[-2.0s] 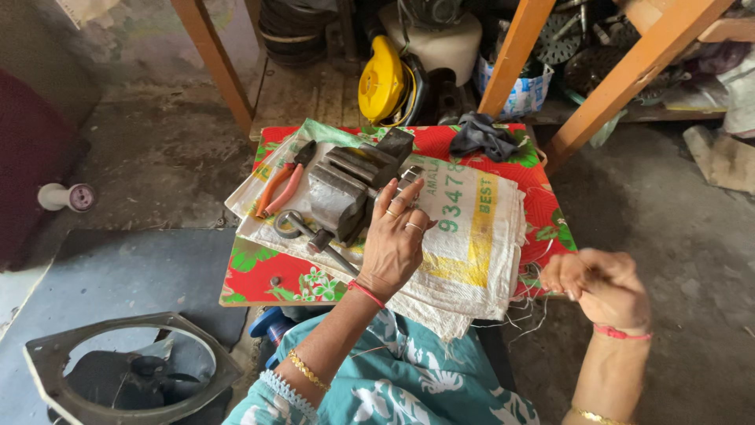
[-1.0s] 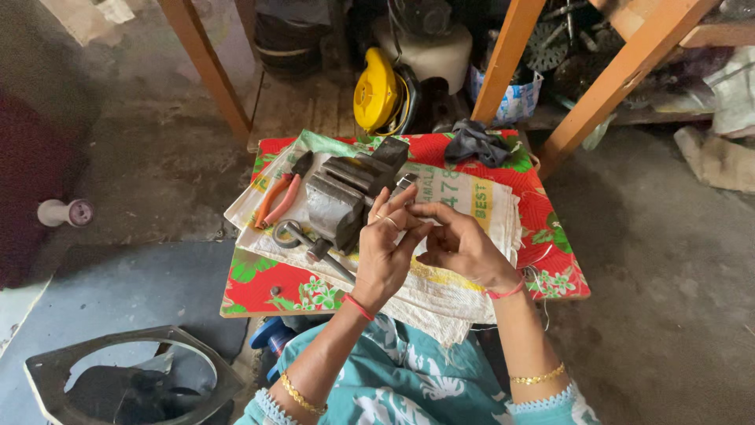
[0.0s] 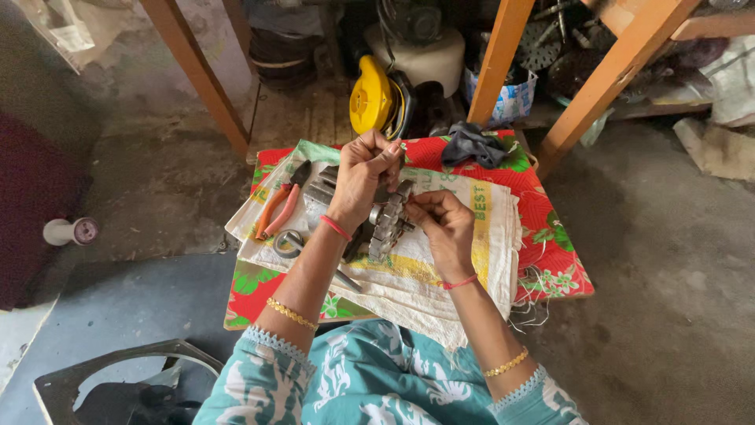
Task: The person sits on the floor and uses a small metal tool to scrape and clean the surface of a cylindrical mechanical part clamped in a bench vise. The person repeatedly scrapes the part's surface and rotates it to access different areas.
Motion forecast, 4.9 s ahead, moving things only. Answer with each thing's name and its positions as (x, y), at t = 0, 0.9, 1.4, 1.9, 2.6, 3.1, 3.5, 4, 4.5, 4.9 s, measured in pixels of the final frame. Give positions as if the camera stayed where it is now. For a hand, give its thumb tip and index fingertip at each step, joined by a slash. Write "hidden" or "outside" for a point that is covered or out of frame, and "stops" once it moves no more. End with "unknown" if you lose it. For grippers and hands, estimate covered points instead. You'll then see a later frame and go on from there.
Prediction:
round slotted metal motor stator: (390, 221) (390, 221) (390, 221) (390, 221) (400, 202) (400, 203) (403, 200) (403, 194) (399, 196) (398, 219)
thin copper wire: (407, 194) (421, 193) (422, 197) (424, 218) (423, 229) (420, 224) (421, 235) (430, 244) (448, 215) (434, 212)
left hand: (395, 144)/(387, 158) (400, 174)/(403, 175) (395, 184)/(397, 182) (397, 174)/(395, 170) (411, 199)/(386, 177) (412, 198)/(393, 204) (415, 199)/(395, 202) (416, 252)/(423, 228) (418, 222)/(413, 222) (404, 189)/(401, 195)
right hand: (410, 208)/(416, 201) (475, 200)/(457, 214) (487, 190)/(474, 219) (446, 219)/(437, 245) (430, 227)/(419, 249) (425, 226)/(424, 244) (424, 237)/(424, 247) (433, 253)/(430, 251) (500, 207)/(489, 208) (430, 231)/(430, 205)

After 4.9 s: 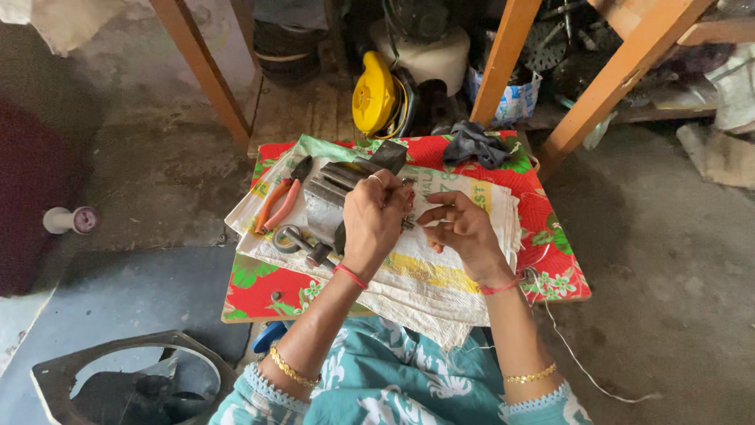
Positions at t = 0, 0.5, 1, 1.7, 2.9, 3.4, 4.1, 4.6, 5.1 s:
round slotted metal motor stator: (407, 213) (407, 213) (407, 213) (407, 213) (407, 213) (407, 213) (407, 213) (397, 199) (400, 199)
thin copper wire: (434, 211) (418, 207) (412, 204) (405, 199) (413, 206) (422, 203) (418, 266) (414, 259) (412, 259)
left hand: (405, 187)/(401, 193) (408, 192)/(402, 197) (408, 187)/(400, 198) (391, 152)/(387, 163) (395, 174)/(390, 180) (392, 184)/(398, 179) (399, 192)/(390, 176) (408, 199)/(393, 182) (413, 199)/(391, 192)
right hand: (430, 230)/(431, 204) (434, 212)/(426, 218) (482, 230)/(472, 219) (409, 210)/(410, 210) (421, 214)/(419, 211) (431, 214)/(432, 217) (431, 276)/(423, 274) (424, 263)/(419, 262) (425, 263)/(418, 262)

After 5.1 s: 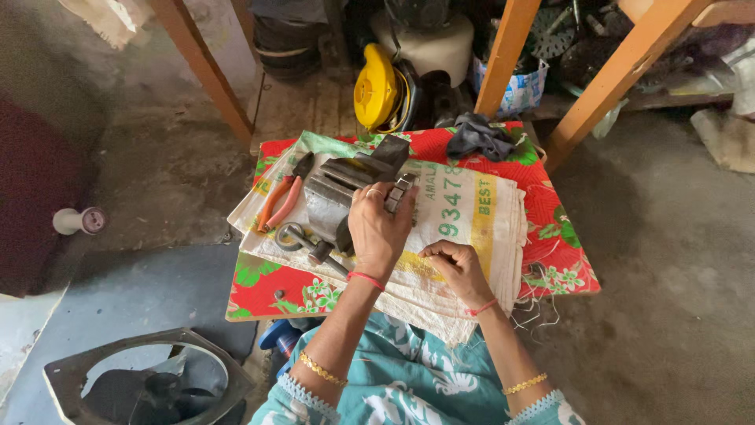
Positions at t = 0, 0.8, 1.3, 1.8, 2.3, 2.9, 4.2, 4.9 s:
round slotted metal motor stator: (400, 196) (403, 193) (403, 192) (404, 192) (406, 188) (405, 190) (395, 214) (395, 214)
thin copper wire: (418, 254) (418, 255) (417, 208) (428, 206) (426, 226) (449, 222) (408, 193) (423, 184)
left hand: (417, 194)/(394, 188) (411, 195)/(390, 192) (411, 191)/(390, 191) (414, 192)/(393, 192) (417, 197)/(396, 171) (430, 223)/(425, 225) (394, 158)/(390, 169) (400, 171)/(391, 175)
right hand: (430, 258)/(424, 257) (428, 256)/(422, 256) (417, 201)/(410, 205) (437, 212)/(432, 208) (442, 234)/(430, 231) (464, 226)/(463, 230) (414, 205)/(410, 203) (441, 194)/(431, 190)

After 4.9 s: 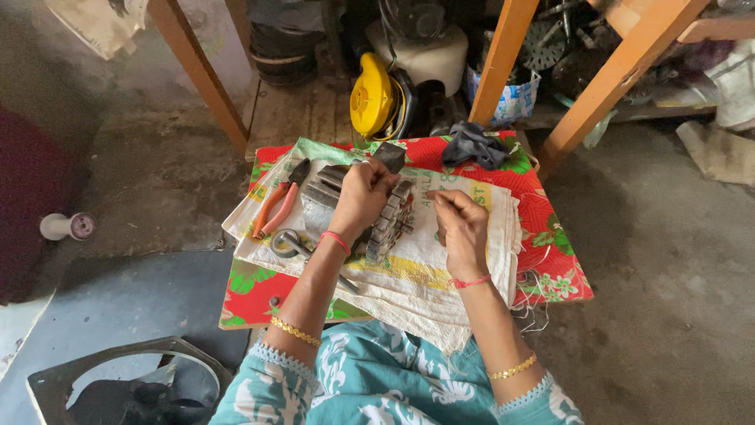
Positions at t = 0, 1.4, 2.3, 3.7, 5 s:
round slotted metal motor stator: (390, 221) (400, 199) (389, 222) (389, 222) (404, 201)
thin copper wire: (419, 191) (426, 252) (403, 195) (418, 202) (417, 263)
left hand: (395, 178)/(387, 183) (412, 254)/(420, 248) (397, 166)/(398, 172) (390, 184)/(391, 189) (403, 216)/(390, 178)
right hand: (436, 201)/(427, 197) (443, 258)/(432, 257) (409, 209)/(408, 212) (429, 215)/(426, 211) (432, 269)/(422, 269)

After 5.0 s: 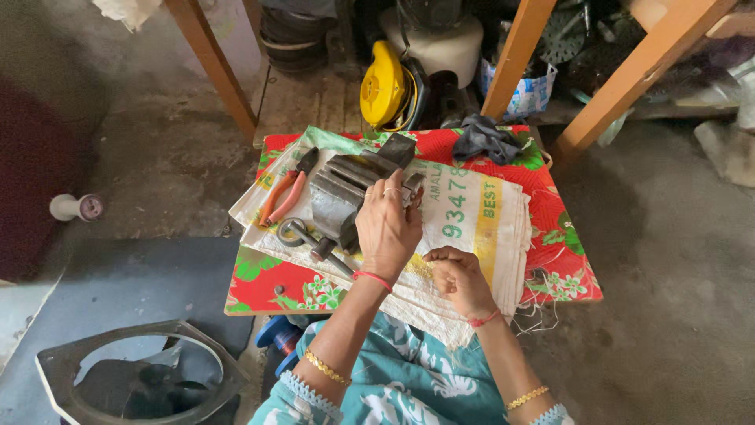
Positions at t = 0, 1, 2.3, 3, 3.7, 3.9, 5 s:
round slotted metal motor stator: (412, 194) (405, 193) (398, 213) stops
thin copper wire: (422, 256) (430, 253) (420, 206) (408, 195) (436, 189) (432, 178) (428, 225)
left hand: (411, 208)/(399, 170) (421, 194)/(397, 184) (416, 198)/(418, 206) (382, 143)/(381, 153) (396, 166)/(396, 172) (400, 172)/(402, 172) (405, 167)/(401, 161)
right hand: (437, 263)/(428, 262) (444, 259)/(435, 257) (417, 220)/(415, 208) (416, 205)/(417, 212) (475, 191)/(455, 200) (510, 181)/(486, 201) (437, 229)/(436, 242)

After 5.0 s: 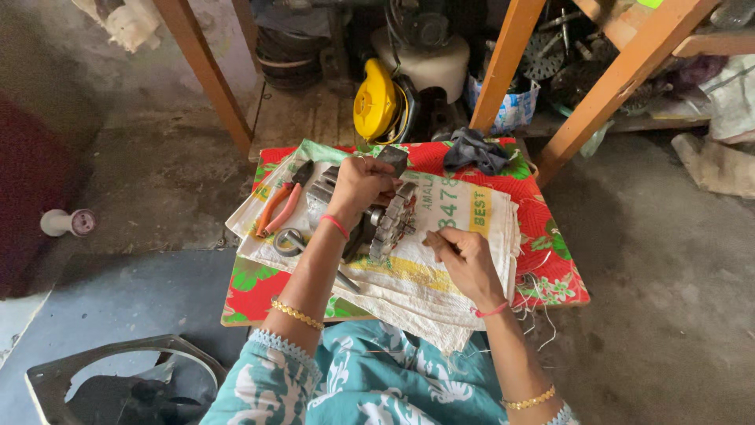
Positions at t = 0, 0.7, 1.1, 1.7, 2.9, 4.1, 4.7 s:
round slotted metal motor stator: (393, 222) (404, 198) (402, 199) (402, 213) (402, 213) (402, 213) (405, 185)
thin copper wire: (421, 235) (431, 265) (456, 232) (416, 206) (418, 210) (427, 242) (452, 244)
left hand: (397, 179)/(394, 173) (428, 268)/(423, 244) (429, 245)/(421, 244) (405, 205)/(408, 201) (385, 167)/(382, 180) (401, 173)/(388, 177) (422, 259)/(421, 234)
right hand: (430, 238)/(430, 251) (434, 273)/(432, 270) (523, 217)/(497, 223) (422, 219)/(413, 217) (450, 205)/(432, 219) (439, 250)/(438, 274) (471, 247)/(471, 277)

